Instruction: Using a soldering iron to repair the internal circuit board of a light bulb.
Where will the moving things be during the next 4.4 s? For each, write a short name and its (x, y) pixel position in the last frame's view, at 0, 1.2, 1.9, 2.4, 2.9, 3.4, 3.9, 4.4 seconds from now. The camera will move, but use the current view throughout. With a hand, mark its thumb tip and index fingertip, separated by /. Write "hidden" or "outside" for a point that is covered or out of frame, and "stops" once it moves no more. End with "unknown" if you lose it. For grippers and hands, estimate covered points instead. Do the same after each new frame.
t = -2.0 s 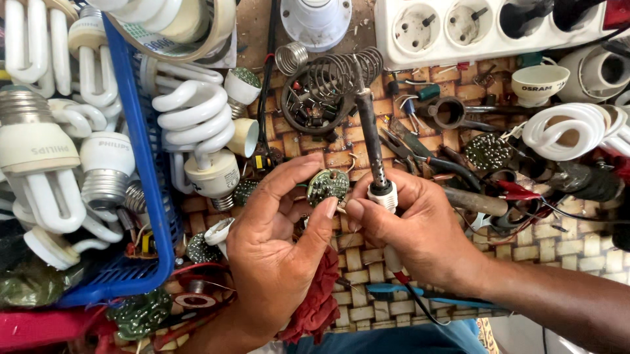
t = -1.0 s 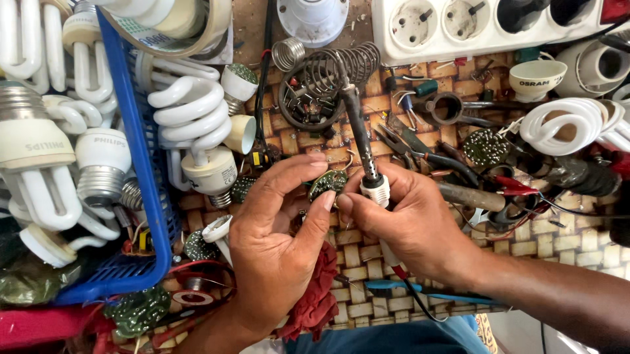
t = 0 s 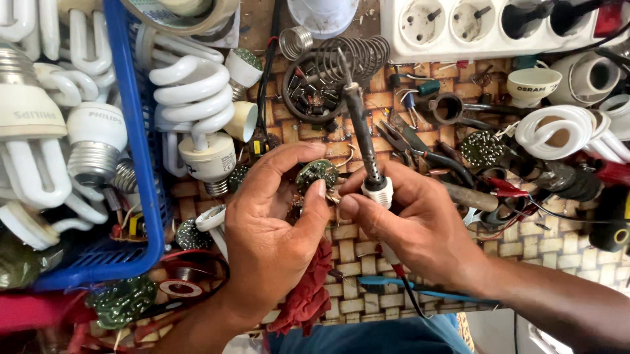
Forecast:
small round green circuit board: (317, 177) (295, 167) (301, 170) (306, 170) (306, 170) (305, 169) (298, 163) (304, 167)
soldering iron with white collar: (377, 189) (431, 171) (432, 175) (436, 174) (436, 173) (438, 173) (433, 167) (439, 171)
wooden-handled knife: (453, 193) (453, 193) (453, 193) (453, 193) (453, 193) (453, 193) (453, 193) (388, 171)
left hand: (317, 185)/(320, 153) (296, 178)/(301, 143) (303, 180)/(315, 149) (306, 181)/(313, 150) (307, 179)/(315, 150) (306, 179)/(313, 147) (299, 173)/(304, 142) (306, 176)/(301, 145)
right hand: (348, 202)/(349, 197) (415, 177)/(417, 147) (416, 182)/(415, 149) (422, 182)/(417, 152) (420, 183)/(417, 151) (422, 180)/(417, 152) (423, 184)/(416, 132) (403, 195)/(413, 149)

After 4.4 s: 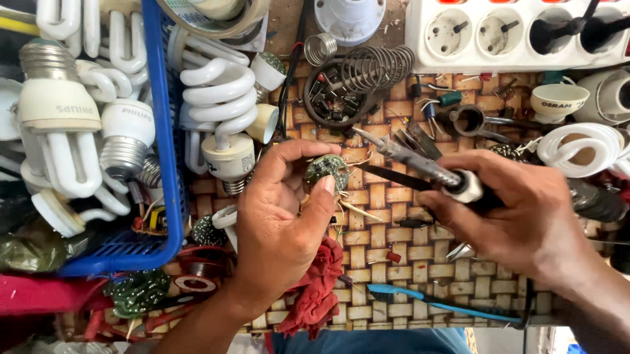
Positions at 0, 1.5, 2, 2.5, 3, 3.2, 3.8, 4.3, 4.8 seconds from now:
small round green circuit board: (327, 173) (335, 178) (329, 175) (314, 163) (310, 160) (309, 160) (311, 160) (315, 166) (318, 167)
soldering iron with white collar: (461, 184) (381, 186) (382, 179) (450, 165) (449, 169) (449, 168) (447, 169) (453, 168) (452, 163)
wooden-handled knife: (408, 181) (433, 192) stops
left hand: (329, 182)/(325, 152) (336, 188)/(325, 161) (332, 187)/(319, 160) (315, 173)/(300, 147) (313, 169)/(301, 143) (312, 168)/(300, 142) (314, 170)/(305, 144) (319, 174)/(315, 148) (321, 175)/(317, 148)
right hand: (422, 206)/(435, 161) (354, 207)/(356, 211) (359, 205)/(363, 203) (449, 190)/(445, 138) (442, 177)/(447, 153) (442, 178)/(447, 152) (444, 180)/(449, 152) (446, 181)/(451, 147) (445, 177)/(451, 144)

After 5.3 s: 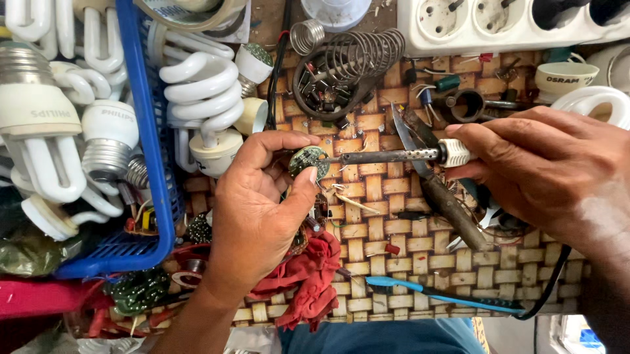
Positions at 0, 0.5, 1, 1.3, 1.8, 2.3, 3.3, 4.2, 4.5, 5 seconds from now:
right hand: (447, 166)/(453, 130) (454, 162)/(453, 125) (460, 160)/(455, 123) (461, 161)/(458, 122) (458, 154)/(457, 119) (459, 156)/(453, 119) (460, 168)/(457, 133) (454, 165)/(461, 124) (460, 155)/(461, 128) (458, 165)/(463, 124)

